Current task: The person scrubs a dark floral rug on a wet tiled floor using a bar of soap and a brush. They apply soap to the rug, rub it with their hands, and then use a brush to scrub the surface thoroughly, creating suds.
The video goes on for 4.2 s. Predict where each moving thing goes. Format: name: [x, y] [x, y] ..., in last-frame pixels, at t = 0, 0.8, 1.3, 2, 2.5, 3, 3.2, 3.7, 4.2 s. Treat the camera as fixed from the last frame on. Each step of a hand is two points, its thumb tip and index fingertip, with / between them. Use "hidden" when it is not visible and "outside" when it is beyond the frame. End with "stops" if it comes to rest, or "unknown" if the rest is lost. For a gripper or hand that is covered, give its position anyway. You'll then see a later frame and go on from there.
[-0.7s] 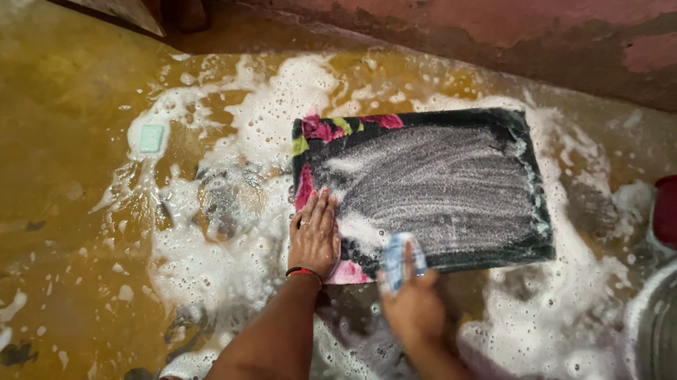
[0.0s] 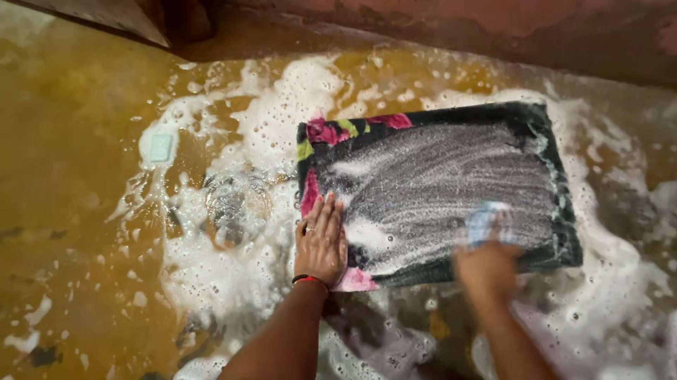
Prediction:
blue and white scrub brush: [489, 228] [492, 174] [414, 154] [363, 155] [520, 123] [346, 146] [334, 155] [488, 112] [350, 130]
right hand: [435, 244]/[471, 219] [468, 185]/[505, 165] [397, 184]/[424, 146] [349, 185]/[375, 148] [494, 140]/[527, 115] [335, 166]/[368, 144] [330, 183]/[346, 138] [450, 126]/[485, 101] [342, 149]/[368, 132]

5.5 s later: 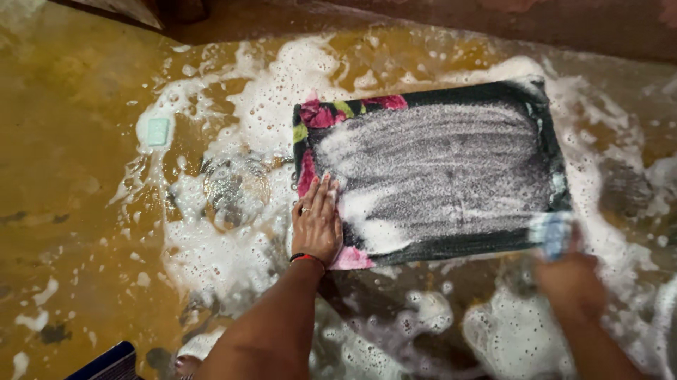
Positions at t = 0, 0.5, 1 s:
blue and white scrub brush: [554, 235] [366, 262] [583, 183]
right hand: [517, 254]/[573, 222] [366, 288]/[388, 243] [549, 201]/[599, 168]

